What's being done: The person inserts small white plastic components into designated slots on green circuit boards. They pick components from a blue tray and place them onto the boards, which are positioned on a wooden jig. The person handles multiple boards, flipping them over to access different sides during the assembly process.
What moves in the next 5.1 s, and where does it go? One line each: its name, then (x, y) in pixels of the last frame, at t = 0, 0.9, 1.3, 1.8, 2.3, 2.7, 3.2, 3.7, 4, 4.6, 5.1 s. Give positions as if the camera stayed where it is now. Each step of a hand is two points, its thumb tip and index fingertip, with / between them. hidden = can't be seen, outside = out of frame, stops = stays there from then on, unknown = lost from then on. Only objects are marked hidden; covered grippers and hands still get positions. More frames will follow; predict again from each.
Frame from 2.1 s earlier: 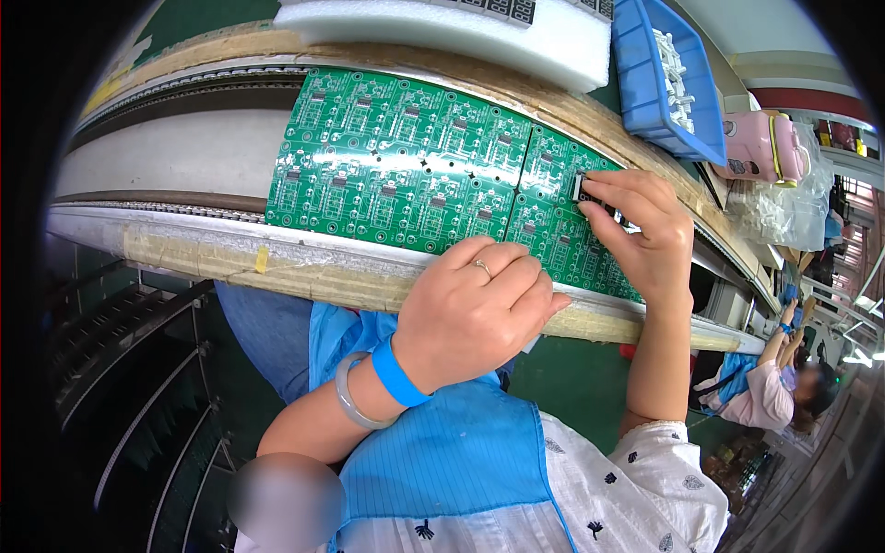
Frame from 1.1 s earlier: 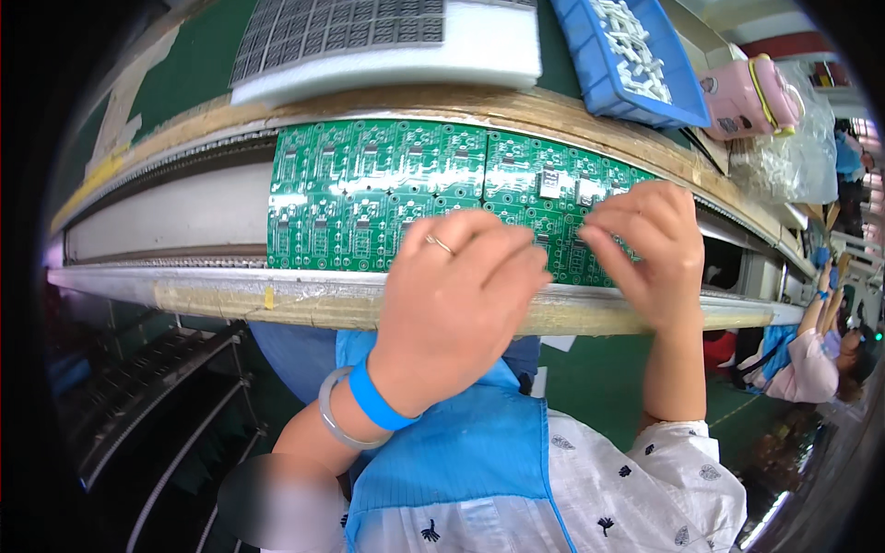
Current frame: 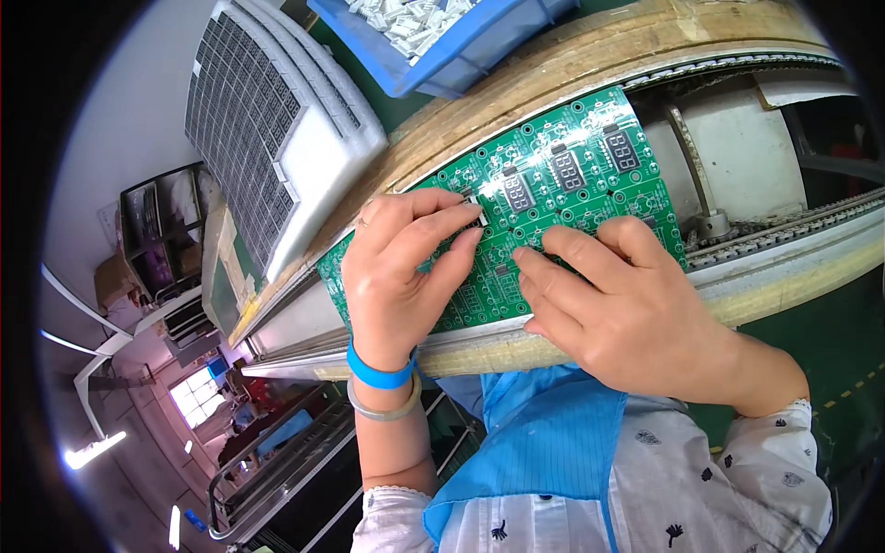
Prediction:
seven-segment display module: hidden hidden hidden hidden (307, 169) (315, 160) (338, 235) (381, 342) (511, 412) (522, 429) (431, 222)
left hand: (463, 235)/(467, 211) (468, 231)/(474, 210) (469, 235)/(471, 212) (487, 291)/(471, 274) (504, 325)/(482, 306) (498, 323)/(477, 308) (343, 207)/(301, 180) (381, 344)/(401, 306) (512, 407)/(527, 379) (529, 421)/(546, 398) (515, 329)/(484, 305)
right hand: (555, 314)/(553, 286) (553, 316)/(551, 288) (558, 318)/(557, 291) (501, 258)/(468, 241) (319, 183)/(300, 160) (336, 159)/(312, 153) (340, 171)/(329, 157) (412, 347)/(362, 349) (529, 417)/(498, 412) (548, 434)/(524, 426) (476, 217)/(450, 206)

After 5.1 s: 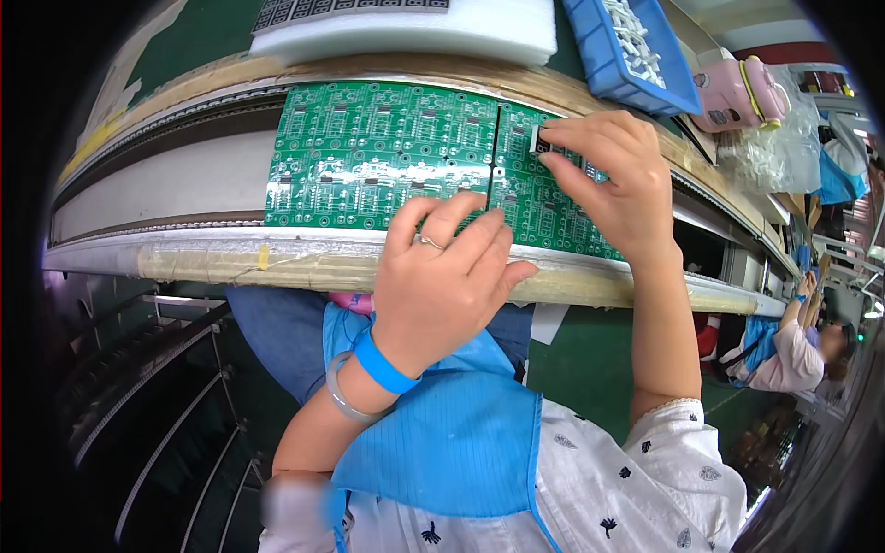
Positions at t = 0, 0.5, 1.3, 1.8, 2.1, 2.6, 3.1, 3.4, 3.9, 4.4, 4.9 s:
seven-segment display module: (539, 138) (522, 142) (520, 143) (519, 143) (515, 144) (524, 141) (515, 146) stops
left hand: (516, 266)/(506, 231) (520, 262)/(505, 239) (522, 262)/(508, 236) (524, 262)/(508, 238) (522, 262)/(507, 238) (505, 198)/(510, 176) (491, 162)/(509, 142) (475, 158)/(503, 139) (477, 159)/(506, 145) stops
right hand: (550, 161)/(552, 141) (536, 162)/(536, 144) (538, 161)/(536, 142) (538, 162)/(534, 142) (535, 160)/(534, 142) (547, 225)/(554, 203) (509, 268)/(523, 226) (513, 267)/(527, 229) (518, 264)/(526, 229) (519, 265)/(527, 232) (524, 257)/(526, 235)

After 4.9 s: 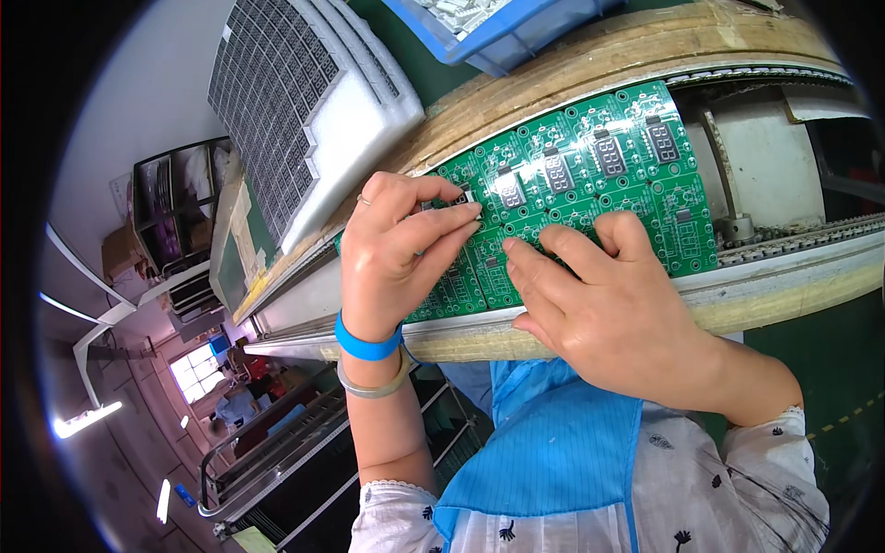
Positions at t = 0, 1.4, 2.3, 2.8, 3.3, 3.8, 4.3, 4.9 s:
seven-segment display module: (467, 202) (467, 203) (468, 205) (468, 206) (469, 205) (470, 204) (489, 194) (485, 196)
right hand: (535, 310)/(539, 280) (544, 326)/(535, 273) (547, 330)/(540, 279) (547, 334)/(540, 280) (543, 324)/(534, 276) (521, 216)/(486, 197) (534, 203)/(498, 185) (532, 198)/(492, 189)

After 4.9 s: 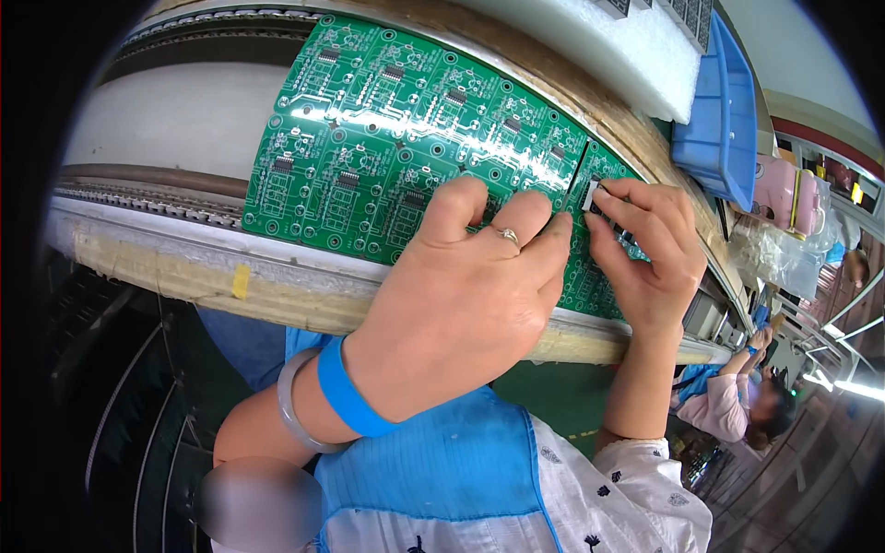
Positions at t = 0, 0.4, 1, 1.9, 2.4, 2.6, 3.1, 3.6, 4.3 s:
seven-segment display module: hidden hidden outside (606, 390) (640, 307) (634, 298) stops
left hand: (531, 279)/(547, 250) (530, 279)/(547, 252) (574, 101)/(609, 9) (605, 391)/(617, 347) (599, 361)/(623, 340) (585, 352)/(613, 329) (587, 347)/(612, 326) stops
right hand: (592, 221)/(601, 198) (592, 224)/(596, 199) (629, 12)/outside (590, 401)/(622, 394) (638, 321)/(655, 312) (633, 314)/(647, 303) stops

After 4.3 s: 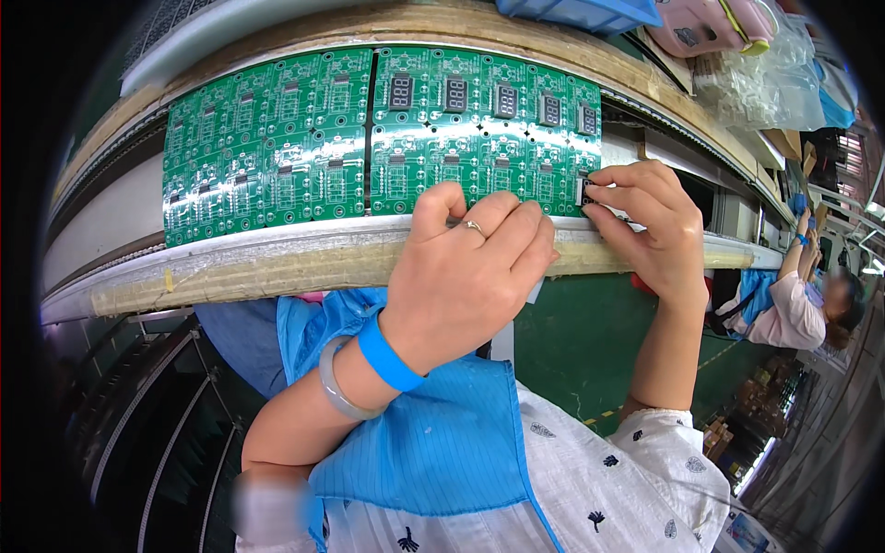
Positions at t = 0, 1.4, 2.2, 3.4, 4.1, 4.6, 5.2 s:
seven-segment display module: hidden outside (579, 212) (548, 187) (523, 187) (513, 187) (509, 188)
left hand: (532, 256)/(541, 232) (531, 251)/(537, 213) (507, 286)/(517, 242) (493, 255)/(497, 223) (507, 206)/(534, 179) (494, 203)/(528, 182) (494, 203)/(522, 185)
right hand: (594, 209)/(595, 193) outside (580, 240)/(591, 213) (572, 205)/(580, 188) (531, 251)/(558, 222) (543, 252)/(559, 242) (527, 259)/(548, 225)

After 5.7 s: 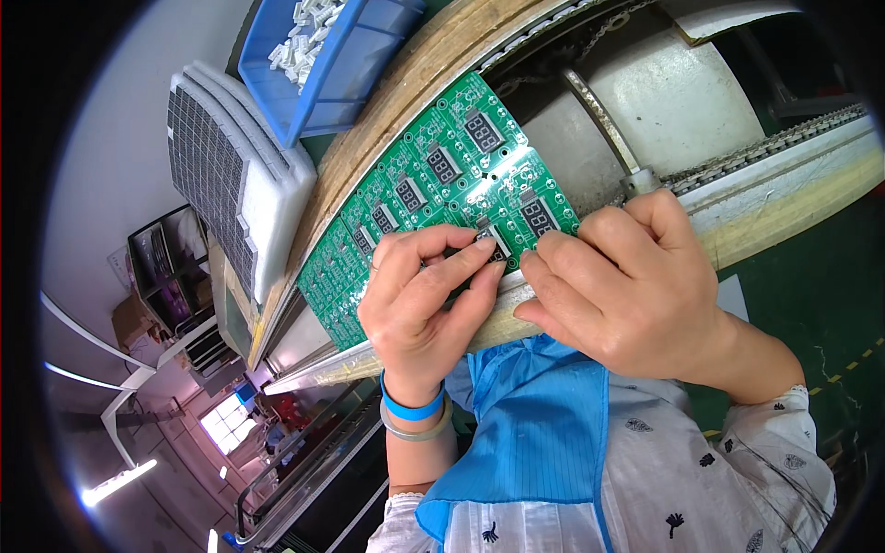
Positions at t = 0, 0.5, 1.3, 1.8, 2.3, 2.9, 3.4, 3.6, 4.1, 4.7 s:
seven-segment display module: (491, 245) (494, 244) (510, 231) (518, 224) (510, 228) (511, 228) (482, 250) stops
seven-segment display module: hidden hidden hidden hidden hidden hidden hidden hidden (257, 223) (423, 383)
left hand: (492, 266)/(486, 245) (496, 268)/(487, 247) (524, 312)/(503, 272) (531, 301)/(511, 274) (531, 299)/(509, 274) (529, 300)/(504, 273) (535, 299)/(513, 289) (539, 293)/(521, 288) (528, 293)/(530, 291) (411, 381)/(413, 347)
right hand: (546, 306)/(549, 263) (549, 307)/(554, 262) (553, 242)/(512, 231) (562, 223)/(516, 225) (559, 224)/(514, 225) (561, 224)/(523, 223) (330, 212)/(300, 210) (262, 227)/(248, 215) (268, 226)/(252, 222) (446, 386)/(398, 386)

